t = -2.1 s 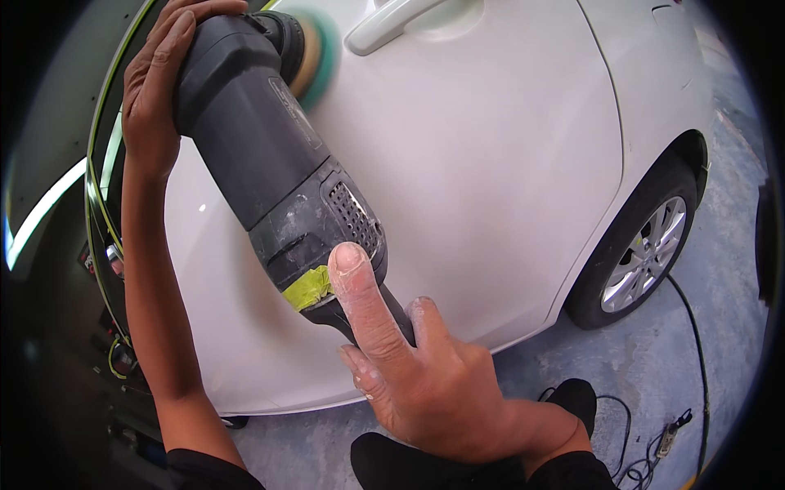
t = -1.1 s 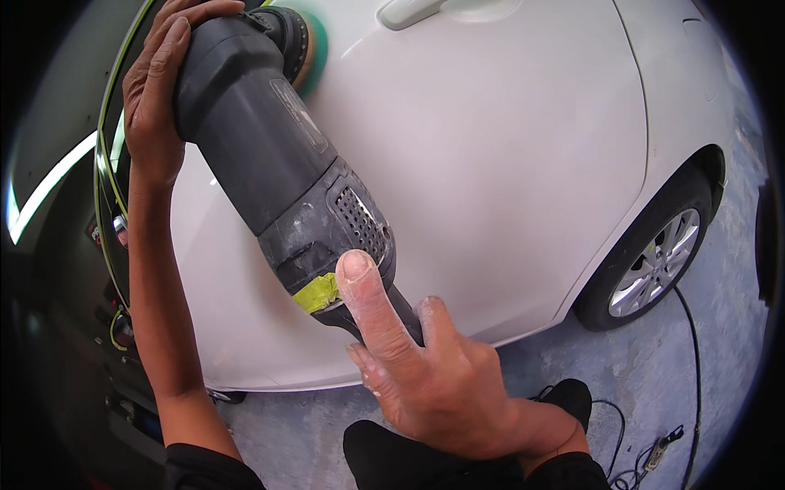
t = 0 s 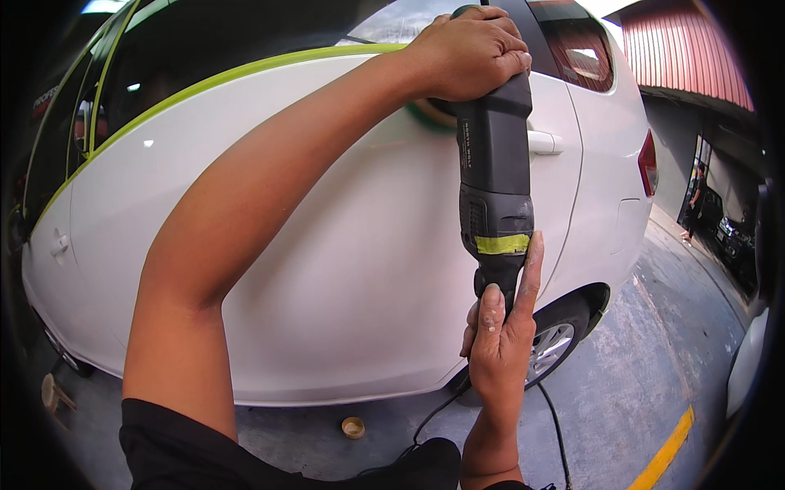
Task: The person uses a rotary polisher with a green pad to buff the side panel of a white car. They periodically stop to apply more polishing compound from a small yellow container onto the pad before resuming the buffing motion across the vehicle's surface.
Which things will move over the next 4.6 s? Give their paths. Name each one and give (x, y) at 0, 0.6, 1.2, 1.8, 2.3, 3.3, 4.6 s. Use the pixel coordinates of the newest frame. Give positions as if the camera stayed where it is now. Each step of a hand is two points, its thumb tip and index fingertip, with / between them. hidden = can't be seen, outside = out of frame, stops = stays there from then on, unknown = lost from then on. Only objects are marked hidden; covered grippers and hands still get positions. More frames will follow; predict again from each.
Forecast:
black rotary polisher with green pad: (494, 165) (404, 191) (418, 192) (425, 194) (440, 198) (355, 204) (161, 241)
left hand: (525, 58)/(517, 63) (437, 50)/(436, 69) (454, 59)/(452, 74) (464, 60)/(459, 76) (489, 74)/(477, 91) (389, 67)/(402, 85) (137, 133)/(169, 125)
right hand: (495, 288)/(538, 238) (406, 332)/(465, 271) (408, 335)/(465, 277) (399, 332)/(466, 270) (388, 331)/(465, 271) (327, 349)/(388, 286) (208, 363)/(208, 304)

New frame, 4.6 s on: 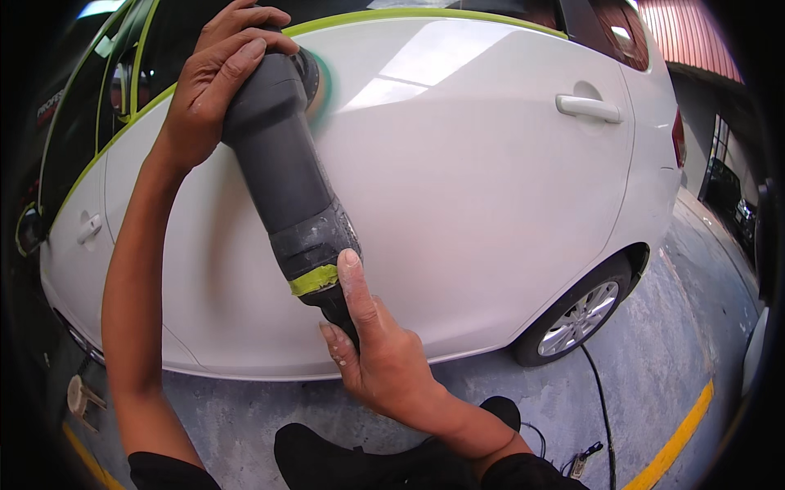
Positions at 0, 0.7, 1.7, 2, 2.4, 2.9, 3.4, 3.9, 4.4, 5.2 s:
black rotary polisher with green pad: (285, 178) (132, 241) (197, 184) (361, 141) (531, 150) (518, 166) (394, 178) (249, 191) (228, 220) (581, 219)
left hand: (250, 50)/(286, 50) (120, 186)/(94, 166) (183, 111)/(163, 71) (357, 60)/(335, 5) (534, 58)/(517, 9) (537, 76)/(530, 27) (410, 59)/(389, 6) (247, 94)/(224, 50) (209, 152)/(190, 101) (598, 121)/(595, 81)
right hand: (326, 329)/(353, 250) (175, 311)/(159, 250) (249, 309)/(246, 216) (401, 286)/(438, 191) (548, 244)/(571, 193) (526, 254)/(559, 207) (411, 283)/(457, 216) (289, 306)/(316, 229) (286, 343)/(294, 267) (573, 272)/(552, 262)

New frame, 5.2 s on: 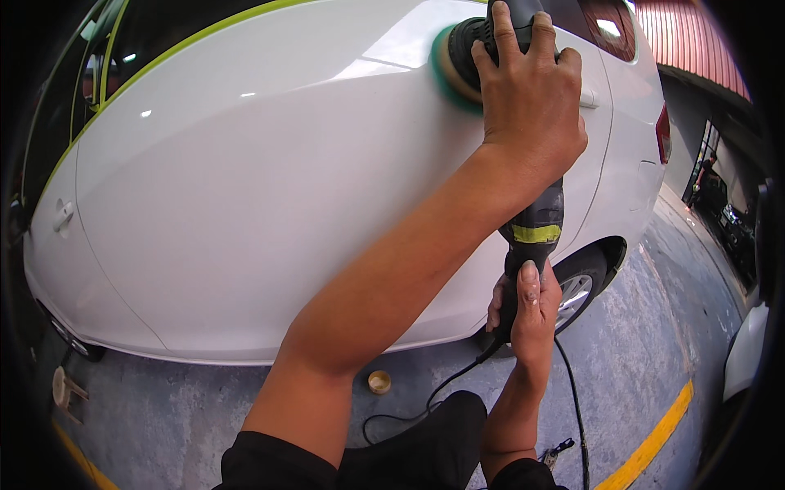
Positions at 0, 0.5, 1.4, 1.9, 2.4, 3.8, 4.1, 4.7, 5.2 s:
black rotary polisher with green pad: (540, 202) (457, 203) (356, 199) (275, 184) (246, 193) (217, 256) (226, 391) (209, 424) (208, 425)
small yellow compound container: (379, 382) (379, 382) (379, 382) (379, 382) (379, 382) (379, 382) (379, 382) (388, 378) (345, 407)
left hand: (562, 95)/(560, 53) (476, 82)/(468, 25) (360, 95)/(352, 35) (278, 87)/(277, 24) (245, 104)/(242, 41) (176, 210)/(129, 203) (162, 376)/(176, 353) (155, 409)/(174, 388) (164, 407)/(183, 388)
right hand: (530, 261)/(510, 249) (444, 280)/(436, 272) (352, 302)/(364, 284) (282, 309)/(310, 274) (262, 313)/(291, 268) (275, 342)/(303, 278) (304, 414)/(279, 388) (392, 396)/(402, 378) (358, 422)/(363, 412)

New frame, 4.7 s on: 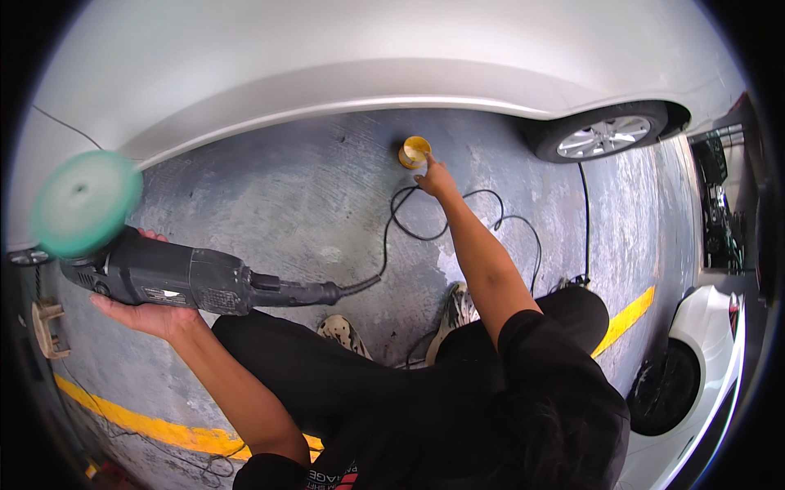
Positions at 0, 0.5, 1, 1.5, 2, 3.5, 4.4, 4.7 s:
black rotary polisher with green pad: (178, 274) (178, 274) (184, 279) (187, 277) (184, 273) (203, 263) (213, 261) (213, 262)
small yellow compound container: (415, 152) (360, 192) (329, 179) stops
left hand: (99, 299)/(116, 238) (110, 283)/(130, 228) (106, 283)/(127, 231) (109, 281)/(136, 226) (112, 278)/(136, 225) (128, 261)/(158, 206) (138, 249)/(173, 202) (133, 253)/(167, 201)
right hand: (414, 177)/(426, 155) (371, 212)/(376, 198) (360, 210)/(351, 189) (354, 205)/(341, 185) (354, 203)/(347, 174) (120, 196)/(161, 48) (161, 218)/(116, 116) (232, 156)/(244, 73)

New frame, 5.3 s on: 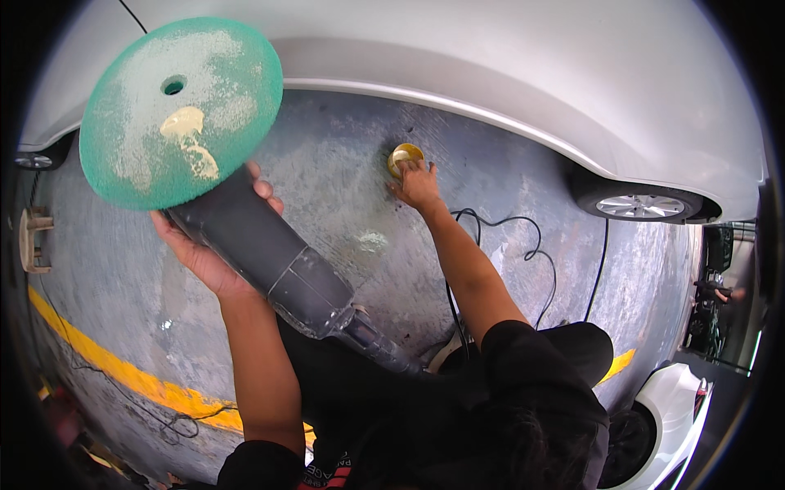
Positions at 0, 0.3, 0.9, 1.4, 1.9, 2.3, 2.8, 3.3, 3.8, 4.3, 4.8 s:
black rotary polisher with green pad: (267, 255) (276, 240) (288, 238) (299, 238) (299, 233) (297, 235) (283, 228) (295, 240) (300, 228) (301, 234) (298, 226)
left hand: (153, 211)/(215, 147) (169, 197)/(233, 141) (176, 186)/(252, 135) (189, 185)/(272, 140) (189, 182)/(273, 141) (188, 185)/(270, 146) (179, 194)/(246, 145) (187, 182)/(273, 149) (194, 178)/(278, 144) (200, 177)/(275, 152) (202, 175)/(276, 148)
right hand: (391, 184)/(400, 160) (394, 183)/(402, 165) (424, 170)/(439, 146) (301, 186)/outside (307, 20)/outside (370, 45)/outside (398, 65)/outside outside outside outside (344, 92)/(334, 48)

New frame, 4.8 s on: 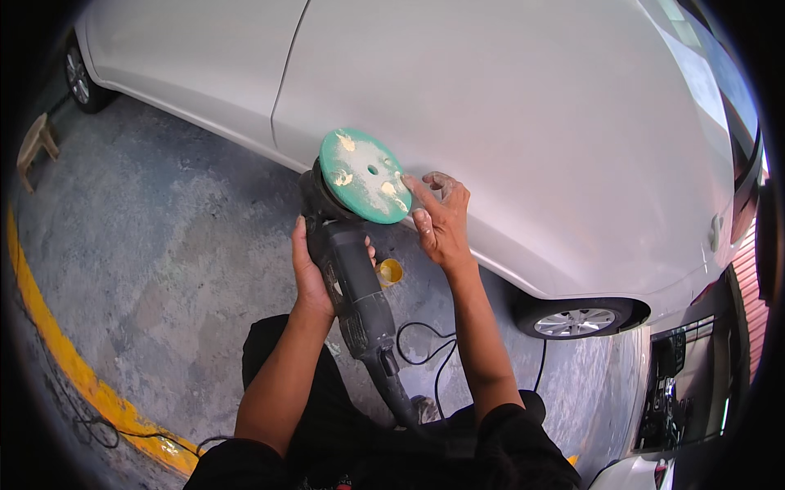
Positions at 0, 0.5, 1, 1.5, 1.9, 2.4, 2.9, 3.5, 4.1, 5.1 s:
black rotary polisher with green pad: (352, 279) (351, 284) (353, 280) (344, 272) (603, 269) (669, 236) (668, 233) (724, 241) (670, 274) (609, 317)
left hand: (294, 217)/(356, 226) (294, 217)/(356, 226) (299, 217)/(360, 227) (267, 240)/(301, 204) (647, 338)/(634, 255) (679, 272)/(677, 248) (684, 273)/(680, 243) (740, 254)/(732, 235) (675, 305)/(677, 270) (614, 338)/(624, 305)
right hand: (415, 210)/(408, 182) (500, 171)/(447, 148) (423, 226)/(445, 176) (399, 353)/(405, 284) (528, 332)/(573, 278) (628, 298)/(616, 266) (626, 303)/(614, 271) (696, 278)/(677, 254) (629, 313)/(612, 291) (552, 313)/(555, 300)

